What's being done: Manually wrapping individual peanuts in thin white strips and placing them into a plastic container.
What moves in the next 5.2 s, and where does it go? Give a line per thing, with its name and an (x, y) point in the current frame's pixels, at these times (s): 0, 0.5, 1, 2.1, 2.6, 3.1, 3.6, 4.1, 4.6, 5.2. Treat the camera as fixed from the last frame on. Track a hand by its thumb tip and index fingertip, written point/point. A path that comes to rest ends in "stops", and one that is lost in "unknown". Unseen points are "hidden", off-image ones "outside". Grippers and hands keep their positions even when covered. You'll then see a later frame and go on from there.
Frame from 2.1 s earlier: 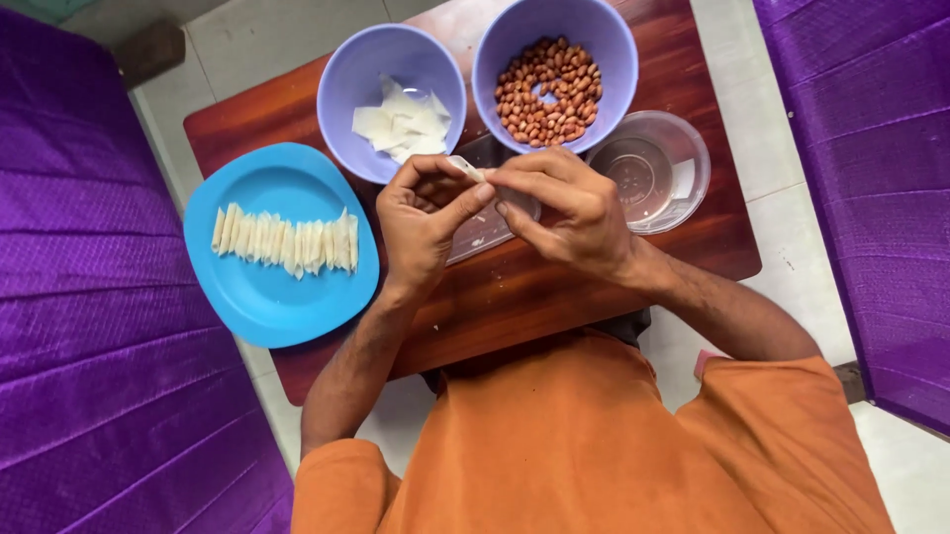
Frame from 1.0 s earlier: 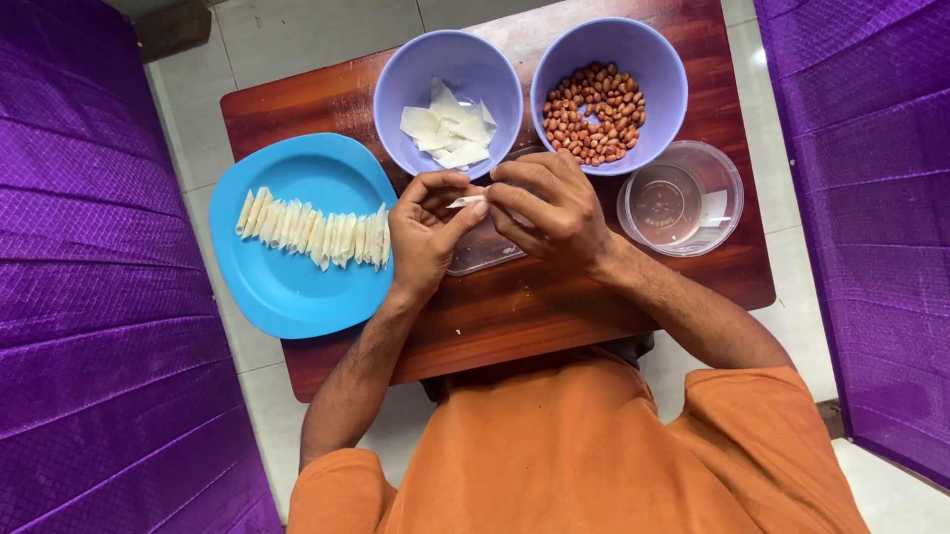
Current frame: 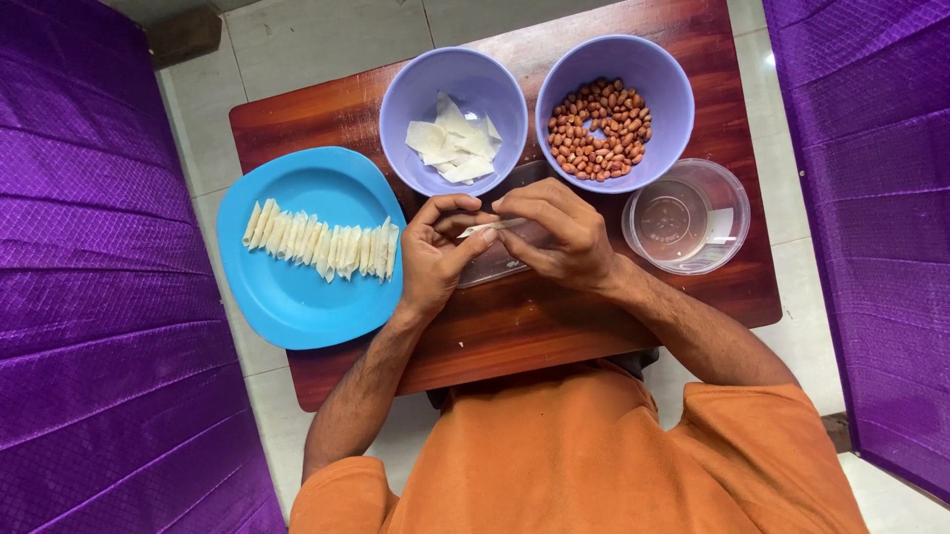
white rolled wrapper: (481, 228) (478, 229) (478, 227) (475, 225) (433, 262) (313, 287) (325, 268) (328, 266) hidden hidden
thin translucent white wrapper: hidden hidden hidden hidden hidden hidden hidden hidden (331, 270) (359, 273)
left hand: (495, 233)/(475, 205) (495, 235)/(475, 206) (495, 234)/(476, 205) (495, 235)/(475, 207) (434, 275)/(426, 256) (316, 298)/(303, 292) (320, 281)/(309, 273) (329, 283)/(314, 275) (331, 281)/(317, 274) (374, 274)/(358, 261)
right hand: (502, 222)/(498, 209) (501, 224)/(497, 222) (504, 225)/(499, 217) (504, 223)/(499, 215) (464, 254)/(453, 241) (327, 274)/(322, 272) (341, 239)/(337, 239) (340, 232)/(339, 235) (347, 242)/(344, 242) (393, 260)/(390, 259)

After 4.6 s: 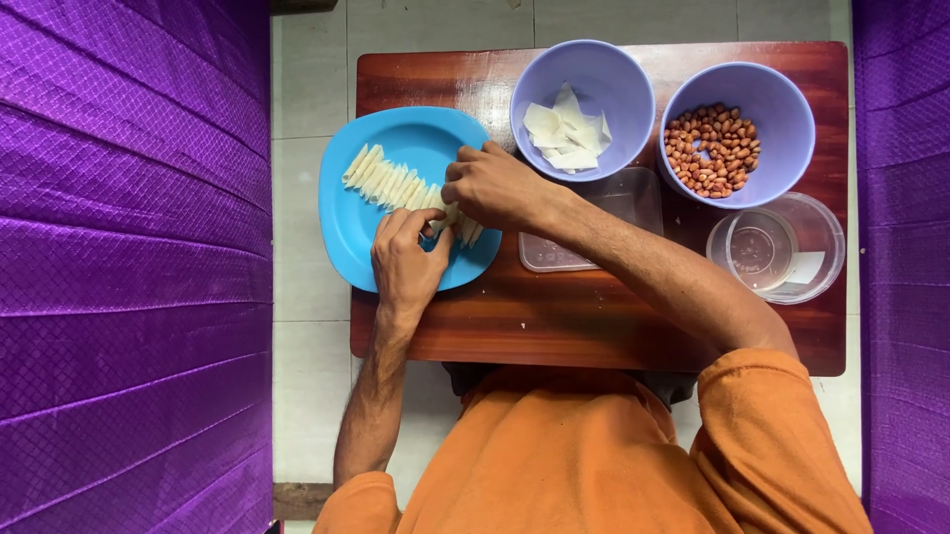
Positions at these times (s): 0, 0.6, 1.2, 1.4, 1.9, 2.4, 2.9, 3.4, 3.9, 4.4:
thin translucent white wrapper: (447, 221) (498, 223) (608, 228) (614, 227) (607, 222) (610, 220) stops
left hand: (450, 230)/(443, 219) (513, 227)/(509, 209) (601, 237)/(613, 222) (602, 232)/(604, 228) (601, 233)/(599, 233) (607, 232)/(606, 229) stops
right hand: (462, 201)/(459, 200) (528, 221)/(528, 219) (624, 235)/(627, 232) (628, 229)/(626, 218) (627, 234)/(626, 229) (624, 234)/(623, 230) (622, 230)/(622, 223) (625, 230)/(625, 226) (623, 228)/(621, 222) (624, 225)/(621, 218)

